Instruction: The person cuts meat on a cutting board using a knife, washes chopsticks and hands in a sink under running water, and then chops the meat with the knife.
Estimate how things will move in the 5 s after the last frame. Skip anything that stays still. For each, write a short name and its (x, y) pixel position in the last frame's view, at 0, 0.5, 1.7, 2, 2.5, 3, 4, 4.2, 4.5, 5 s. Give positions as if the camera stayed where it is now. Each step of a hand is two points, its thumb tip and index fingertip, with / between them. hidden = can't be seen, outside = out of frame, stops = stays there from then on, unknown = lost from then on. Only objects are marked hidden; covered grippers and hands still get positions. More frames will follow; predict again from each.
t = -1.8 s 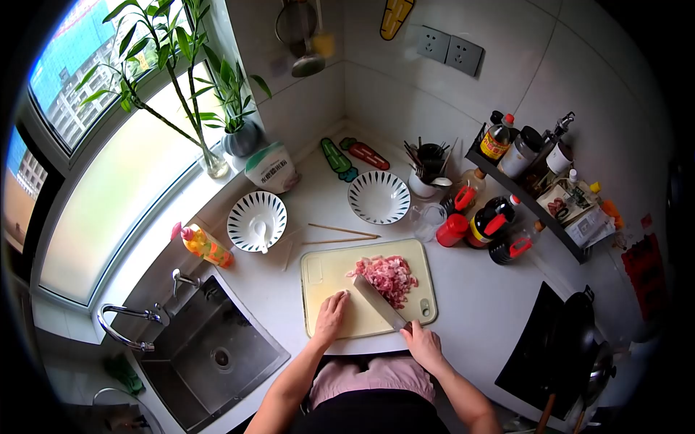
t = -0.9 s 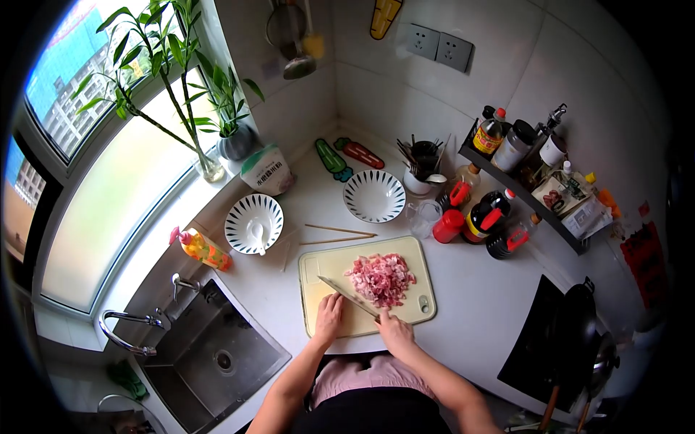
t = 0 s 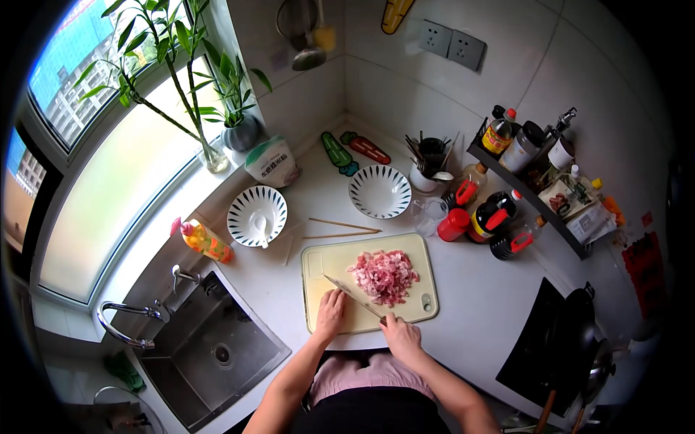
kitchen cleaver: (357, 301) (367, 304) (366, 307) (349, 292) (334, 282) (400, 310) (434, 309) (429, 309) (422, 309) (428, 298)
strip of raw meat: (340, 292) (343, 291) (341, 293) (341, 295) (342, 298) (342, 302) (360, 301) (360, 301) hidden hidden
left hand: (343, 305)/(344, 291) (344, 306)/(346, 291) (342, 307)/(345, 293) (341, 307)/(344, 292) (343, 307)/(346, 294) (333, 301)/(331, 288) (424, 311)/(433, 285) (414, 298)/(420, 276) (347, 267)/(390, 265) (333, 283)/(374, 278)
right hand: (379, 326)/(391, 321) (385, 330)/(397, 325) (386, 333)/(397, 329) (369, 319)/(379, 313) (352, 305)/(364, 301) (410, 331)/(421, 326) (458, 320)/(463, 322) (457, 319)/(464, 320) (454, 328)/(460, 321) (441, 318)/(449, 314)

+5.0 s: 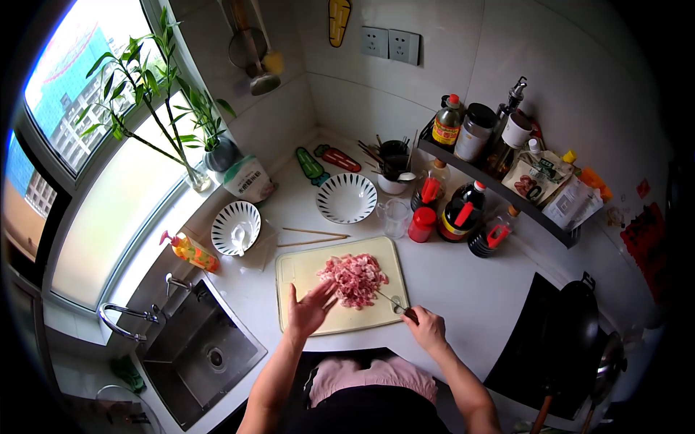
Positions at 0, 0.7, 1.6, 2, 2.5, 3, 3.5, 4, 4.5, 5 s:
kitchen cleaver: (388, 298) (331, 300) (360, 296) (339, 297) (327, 311) (325, 306) (328, 292) (328, 312) (339, 315) (331, 302)
left hand: (291, 283)/(329, 278) (283, 280)/(311, 280) (302, 303)/(298, 296) (298, 307)/(298, 297) (309, 314)/(317, 300) (310, 314)/(315, 301) (312, 311)/(316, 300) (310, 316)/(315, 302) stops
right hand: (402, 318)/(412, 315) (357, 326)/(371, 324) (378, 324)/(392, 325) (361, 324)/(373, 323) (351, 339)/(362, 333) (349, 329)/(360, 325) (346, 314)/(359, 310) (350, 338)/(364, 332) (361, 339)/(373, 333) (350, 327)/(363, 322)

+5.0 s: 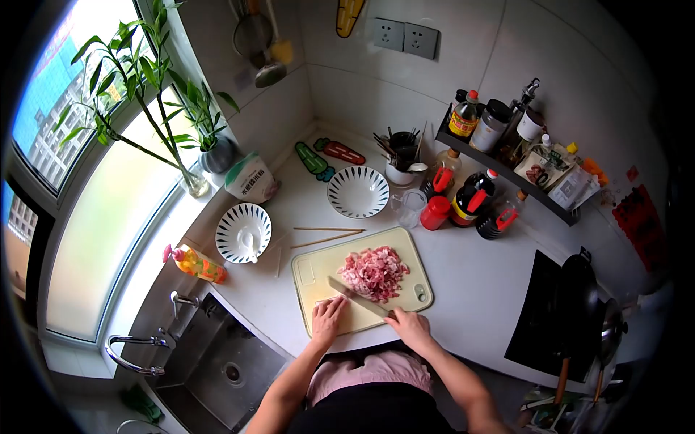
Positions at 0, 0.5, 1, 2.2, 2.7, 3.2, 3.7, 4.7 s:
kitchen cleaver: (362, 299) (362, 309) (362, 308) (359, 310) (360, 308) (360, 307) (350, 299) (339, 301)
right hand: (385, 321)/(396, 315) (389, 330)/(402, 323) (389, 329)/(401, 323) (388, 330)/(401, 324) (386, 328)/(398, 322) (387, 325)/(398, 319) (375, 319)/(388, 313) (366, 323)/(378, 317)

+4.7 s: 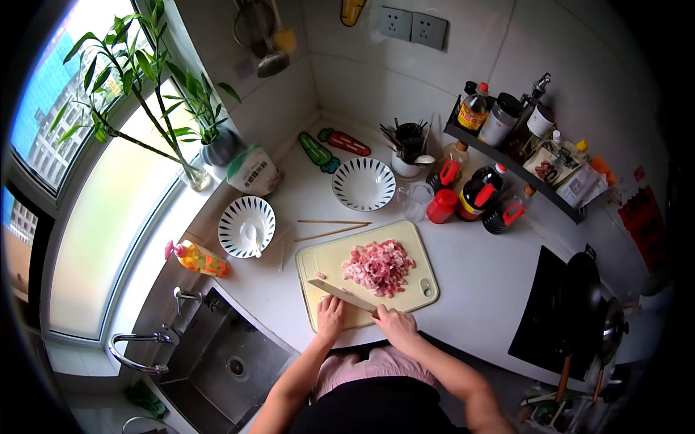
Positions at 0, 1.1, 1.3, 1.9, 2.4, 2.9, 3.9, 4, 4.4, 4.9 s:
kitchen cleaver: (344, 296) (346, 295) (382, 295) (401, 282) (368, 294) (366, 286) (346, 290) (332, 282) (364, 292) (336, 288)
left hand: (341, 311)/(341, 296) (339, 311)/(343, 295) (330, 301)/(334, 290) (354, 275)/(355, 271) (337, 302)/(329, 294) (342, 299)/(329, 296) (338, 301)/(338, 287) stops
right hand: (372, 319)/(384, 313) (373, 315)/(385, 309) (405, 319)/(419, 316) (420, 315)/(429, 310) (392, 319)/(406, 317) (387, 310)/(402, 310) (373, 312)/(385, 307) (358, 304)/(369, 298) (388, 316)/(402, 313) (366, 310)/(377, 304)

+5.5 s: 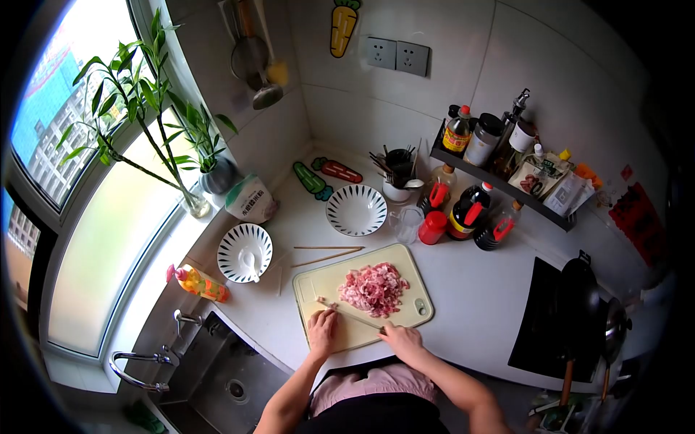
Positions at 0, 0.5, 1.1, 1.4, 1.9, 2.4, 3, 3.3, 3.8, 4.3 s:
kitchen cleaver: (354, 318) (375, 320) (369, 320) (340, 316) (328, 307) (327, 307) (360, 305) (359, 313) (358, 322) (367, 322)
left hand: (333, 323)/(334, 312) (326, 297)/(326, 294) (317, 301)/(316, 296) (337, 322)/(334, 313) (336, 324)/(333, 312) (336, 327)/(333, 314) (331, 320)/(329, 312) (330, 329)/(331, 317) stops
right hand: (378, 335)/(391, 328) (397, 343)/(411, 339) (393, 343)/(407, 340) (367, 334)/(379, 327) (354, 328)/(366, 323) (351, 327)/(362, 321) (384, 328)/(398, 325) (385, 332)/(398, 329) (387, 339)/(399, 333) (392, 337)/(403, 330)

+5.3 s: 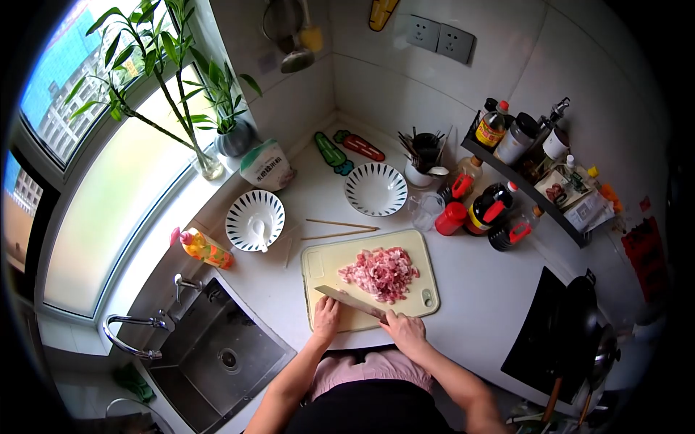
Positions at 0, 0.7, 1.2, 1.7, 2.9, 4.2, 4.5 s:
kitchen cleaver: (353, 303) (368, 308) (372, 298) (362, 308) (381, 300) (331, 295) (363, 310)
right hand: (380, 323)/(392, 318) (390, 327)/(402, 322) (394, 320)/(408, 317) (388, 331)/(403, 325) (402, 323)/(418, 321) (358, 317)/(370, 313) (388, 332)/(399, 327)

